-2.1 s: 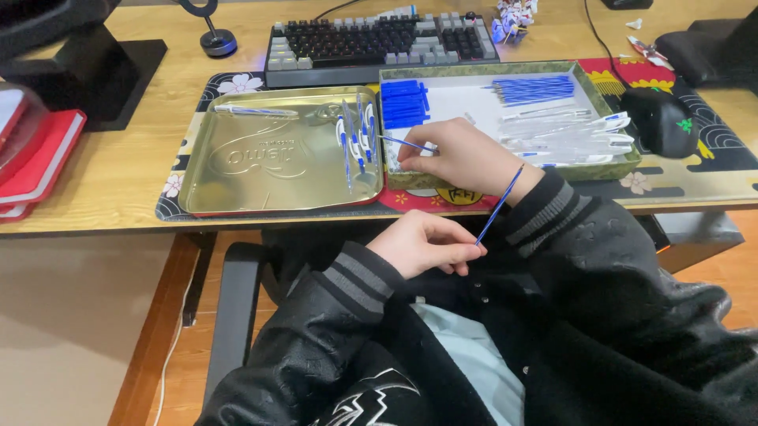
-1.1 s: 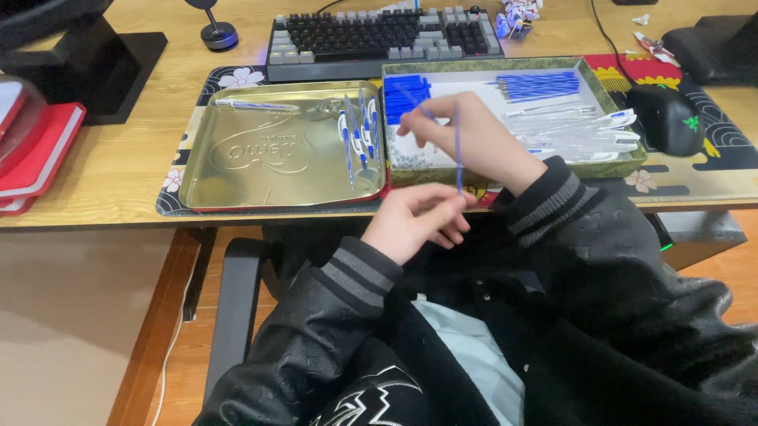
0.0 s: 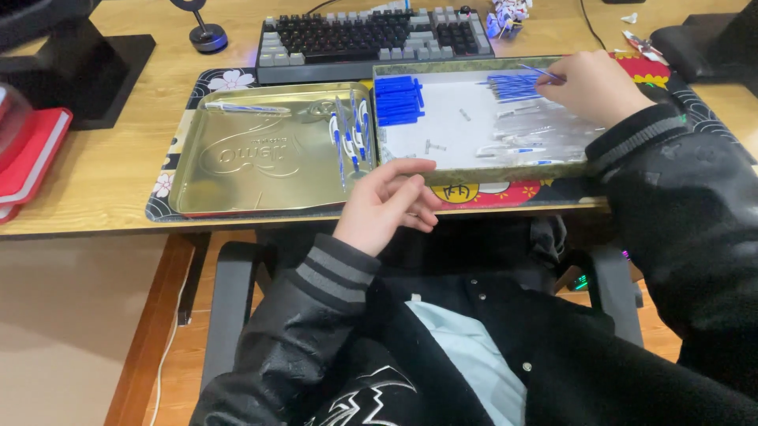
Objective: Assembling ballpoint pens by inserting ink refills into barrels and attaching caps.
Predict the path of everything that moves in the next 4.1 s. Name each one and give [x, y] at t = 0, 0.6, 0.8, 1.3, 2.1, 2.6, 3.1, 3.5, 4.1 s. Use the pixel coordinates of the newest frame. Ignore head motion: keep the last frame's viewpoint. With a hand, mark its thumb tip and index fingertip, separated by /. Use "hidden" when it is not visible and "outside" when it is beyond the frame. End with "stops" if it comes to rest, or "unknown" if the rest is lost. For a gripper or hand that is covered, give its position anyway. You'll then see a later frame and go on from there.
blue ink refill: [546, 73] [540, 79] [539, 78] [539, 73] [671, 102] [636, 131] [606, 140] [601, 145] [563, 166]
clear pen barrel with white clip: [339, 147] [339, 147] [339, 147] [339, 147] [326, 145] [296, 144] [330, 118] [372, 135] [477, 206]
blue pen plunger: hidden hidden hidden hidden [323, 121] [308, 120] [346, 62] [390, 76] [518, 177]
blue ink refill: hidden hidden hidden hidden hidden hidden [310, 122] [345, 138] [445, 210]
left hand: [420, 180]/[435, 166] [349, 145]/[364, 134] [313, 143]/[327, 131] [312, 151]/[307, 139] [326, 156]/[323, 151] [285, 160]/[279, 160] [310, 135]/[306, 118] [352, 143]/[351, 129] [468, 208]/[471, 199]
right hand: [537, 84]/[545, 84] [534, 95]/[547, 89] [537, 88]/[548, 91] [527, 80]/[537, 80] [632, 116]/[608, 129] [603, 139]/[582, 150] [576, 145]/[556, 156] [572, 150]/[552, 159] [536, 169]/[510, 160]

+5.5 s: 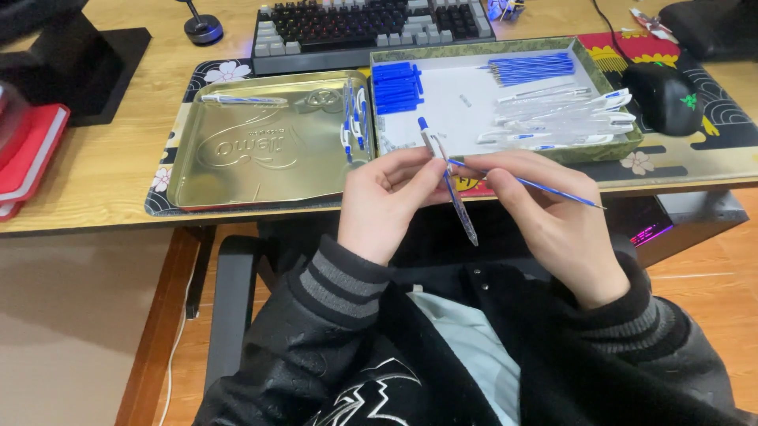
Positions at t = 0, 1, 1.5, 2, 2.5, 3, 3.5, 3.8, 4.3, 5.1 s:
blue ink refill: [527, 183] [541, 162] [540, 139] [560, 158] [526, 48] [409, 56] [395, 66] [399, 62] [467, 107] [589, 87]
clear pen barrel with white clip: [452, 189] [478, 205] [466, 217] [475, 236] [473, 240] [463, 236] [463, 240] [463, 236] [451, 204] [511, 136]
blue pen plunger: [423, 124] [473, 155] [492, 168] [509, 195] [463, 77] [397, 79] [392, 91] hidden hidden hidden
blue ink refill: [457, 201] [479, 217] [459, 231] [466, 247] [468, 251] [458, 248] [458, 251] [454, 249] [454, 211] [492, 150]
left hand: [443, 165]/[449, 153] [483, 195]/[483, 176] [482, 209]/[478, 192] [489, 229]/[493, 224] [480, 220]/[500, 221] [469, 219]/[489, 214] [472, 223]/[489, 220] [473, 223]/[486, 215] [430, 167]/[437, 156] [454, 188]/[464, 182]
right hand: [491, 173]/[468, 166] [523, 158]/[486, 185] [517, 153]/[487, 153] [519, 171]/[508, 184] [487, 78]/[483, 79] [409, 71]/[411, 76] [398, 85]/[402, 91] [396, 81]/[401, 84] [444, 124]/[444, 152] [526, 124]/[517, 121]

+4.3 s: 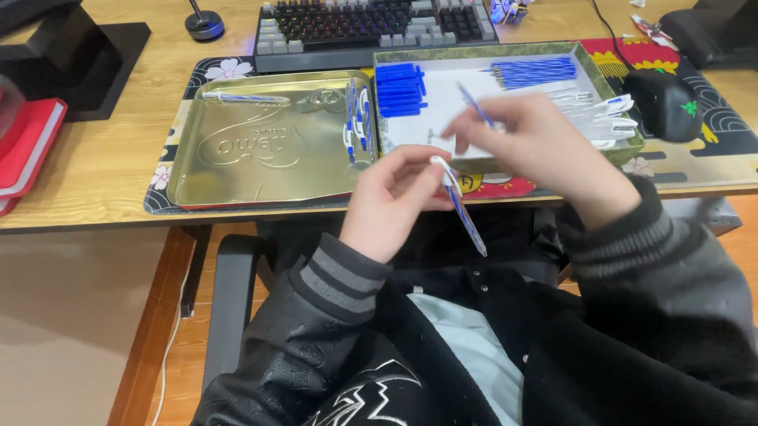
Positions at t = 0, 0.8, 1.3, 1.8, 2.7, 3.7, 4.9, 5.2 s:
blue ink refill: [478, 109] [602, 91] [591, 92] [584, 93] [621, 103] [669, 91] [582, 121] [597, 113]
clear pen barrel with white clip: [459, 206] [522, 139] [562, 39] [569, 115] [568, 127] hidden hidden hidden
blue ink refill: [463, 213] [502, 153] [491, 159] [478, 135] [477, 129] [480, 134] stops
small metal spring: hidden hidden [508, 121] [488, 92] [485, 84] [491, 88] [484, 86] [489, 90]
left hand: [440, 169]/[447, 158] [463, 190]/[471, 184] [475, 210]/[484, 202] [472, 196]/[480, 196] stops
right hand: [454, 126]/[453, 154] [538, 127]/[528, 124] outside/[622, 22] [566, 112]/[568, 102] [601, 136]/[603, 129] [635, 119]/[637, 114] [580, 128]/[574, 108] [588, 114]/[581, 98]

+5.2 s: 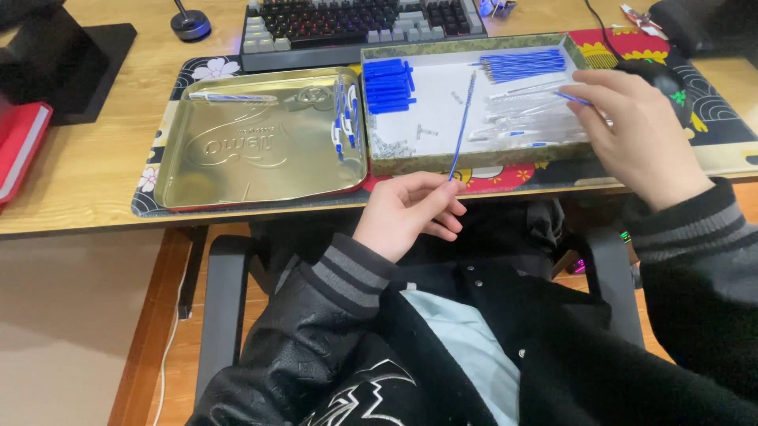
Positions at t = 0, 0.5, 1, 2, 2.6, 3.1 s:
blue ink refill: [583, 103] [517, 79] [392, 126] [425, 56] [507, 52] [520, 61]
blue ink refill: [463, 128] [462, 138] [521, 210] [394, 104] [508, 62] [508, 65]
left hand: [457, 191]/[465, 190] [455, 198]/[464, 190] [482, 249]/[490, 248] [424, 163]/[440, 164] [434, 172]/[456, 181] [433, 171]/[454, 182]
right hand: [573, 104]/[566, 88] [475, 103]/[459, 118] [388, 149]/[383, 148] [390, 88]/[374, 104] [502, 58]/[521, 62] [523, 71]/[528, 75]

